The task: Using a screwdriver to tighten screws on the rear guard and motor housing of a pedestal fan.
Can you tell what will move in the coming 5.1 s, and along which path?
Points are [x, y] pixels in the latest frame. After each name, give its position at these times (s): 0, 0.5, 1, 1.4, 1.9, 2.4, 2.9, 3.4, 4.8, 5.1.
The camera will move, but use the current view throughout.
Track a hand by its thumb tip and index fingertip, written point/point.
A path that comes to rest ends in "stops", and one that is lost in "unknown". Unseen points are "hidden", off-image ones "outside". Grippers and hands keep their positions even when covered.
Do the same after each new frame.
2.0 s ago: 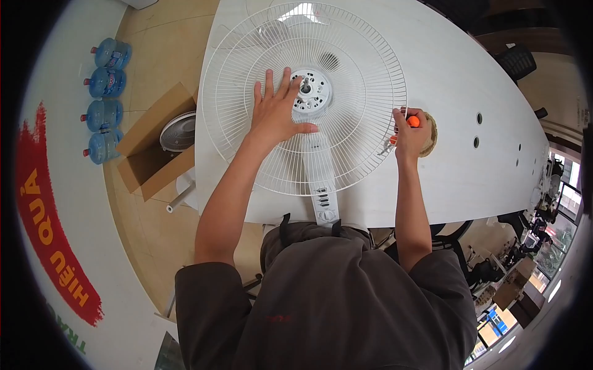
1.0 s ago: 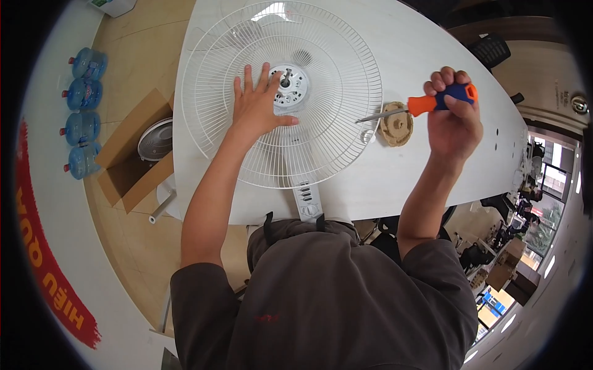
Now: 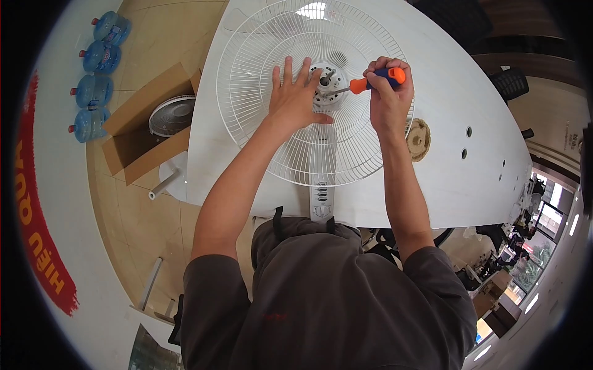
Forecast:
orange and blue screwdriver: [370, 88] [358, 84] [356, 84] [365, 83] [366, 85] [369, 86] [372, 89] [370, 87] [349, 81] [348, 76]

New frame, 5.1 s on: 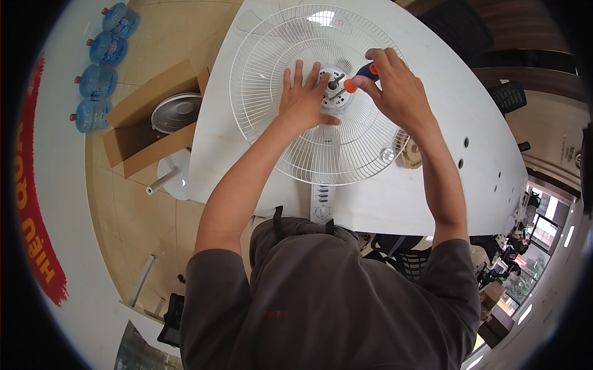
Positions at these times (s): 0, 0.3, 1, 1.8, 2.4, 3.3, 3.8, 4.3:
right hand: [352, 80]/[370, 60] [350, 76]/[362, 63] [345, 82]/[357, 59] [345, 75]/[356, 54] [354, 85]/[365, 63] [346, 80]/[363, 52] [346, 86]/[357, 57] [351, 85]/[350, 60]

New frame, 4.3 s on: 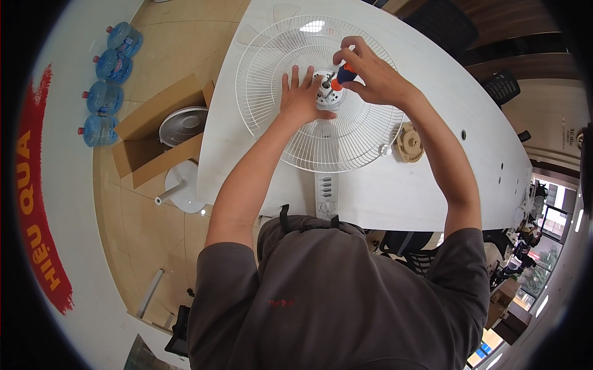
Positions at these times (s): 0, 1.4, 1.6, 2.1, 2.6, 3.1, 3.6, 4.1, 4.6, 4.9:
right hand: [342, 83]/[338, 60] [338, 80]/[348, 60] [338, 81]/[346, 62] [341, 71]/[347, 55] [344, 74]/[351, 57] [339, 78]/[352, 64] [343, 71]/[353, 55] [345, 69]/[355, 52] [337, 72]/[352, 57] [357, 82]/[355, 68]

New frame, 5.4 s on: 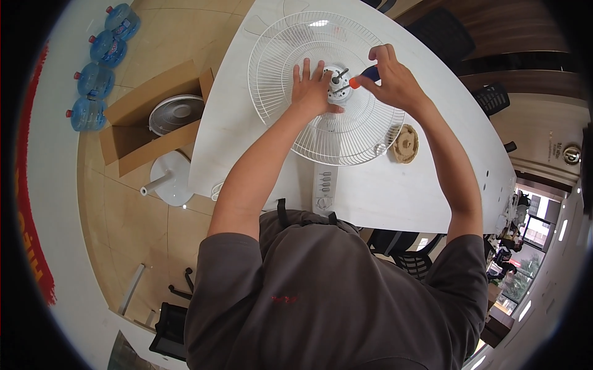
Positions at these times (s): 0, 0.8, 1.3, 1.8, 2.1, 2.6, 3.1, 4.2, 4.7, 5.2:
orange and blue screwdriver: [359, 80] [357, 79] [358, 79] [358, 85] [358, 87] [350, 82] [345, 68] [344, 76] [341, 73] [348, 76]
left hand: [339, 113]/[328, 71] [339, 113]/[328, 71] [339, 112]/[327, 71] [338, 113]/[328, 71] [337, 114]/[326, 70] [352, 92]/[346, 71] [340, 77]/[340, 70] [338, 74]/[335, 72] [336, 75]/[335, 74] [325, 103]/[329, 77]
right hand: [358, 72]/[373, 60] [364, 78]/[372, 63] [371, 76]/[376, 65] [361, 76]/[373, 72] [349, 75]/[364, 67] [337, 59]/[359, 58] [346, 68]/[347, 54] [342, 70]/[353, 57] [345, 69]/[348, 52] [338, 77]/[350, 61]

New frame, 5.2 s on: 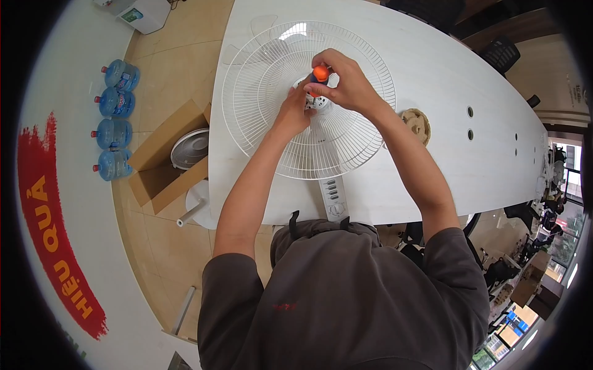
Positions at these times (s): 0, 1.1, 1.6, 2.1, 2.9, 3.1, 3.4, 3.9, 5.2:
orange and blue screwdriver: [317, 84] [327, 90] [331, 93] [334, 91] [339, 89] [333, 87] stops
left hand: [315, 112]/[312, 85] [328, 120]/[301, 83] [330, 118]/[302, 82] unknown
right hand: [306, 89]/[314, 68] [321, 87]/[331, 76] [326, 92]/[341, 80] [338, 95]/[348, 77] [358, 94]/[349, 75] [333, 83]/[338, 61] [341, 82]/[350, 61] [337, 82]/[343, 58] [337, 90]/[338, 66]

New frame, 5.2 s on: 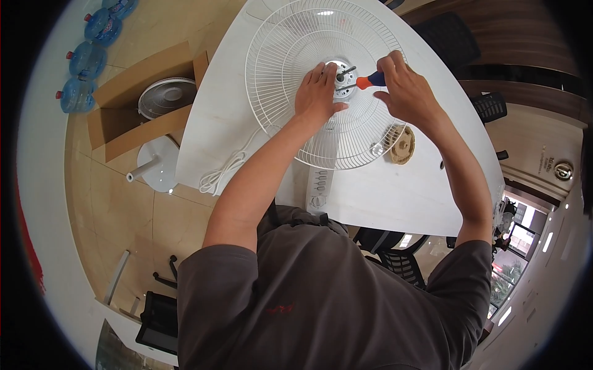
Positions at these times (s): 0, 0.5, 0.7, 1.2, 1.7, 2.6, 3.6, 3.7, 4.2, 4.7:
orange and blue screwdriver: [366, 82] [365, 81] [363, 83] [366, 82] [371, 85] [376, 91] stops
right hand: [368, 87]/[380, 66] [359, 86]/[373, 62] [364, 83]/[383, 66] [365, 80]/[385, 64] [371, 85]/[388, 78] [381, 90]/[395, 88] [382, 91]/[395, 89] [381, 91]/[394, 89] [382, 90]/[394, 88] [384, 92]/[394, 93]

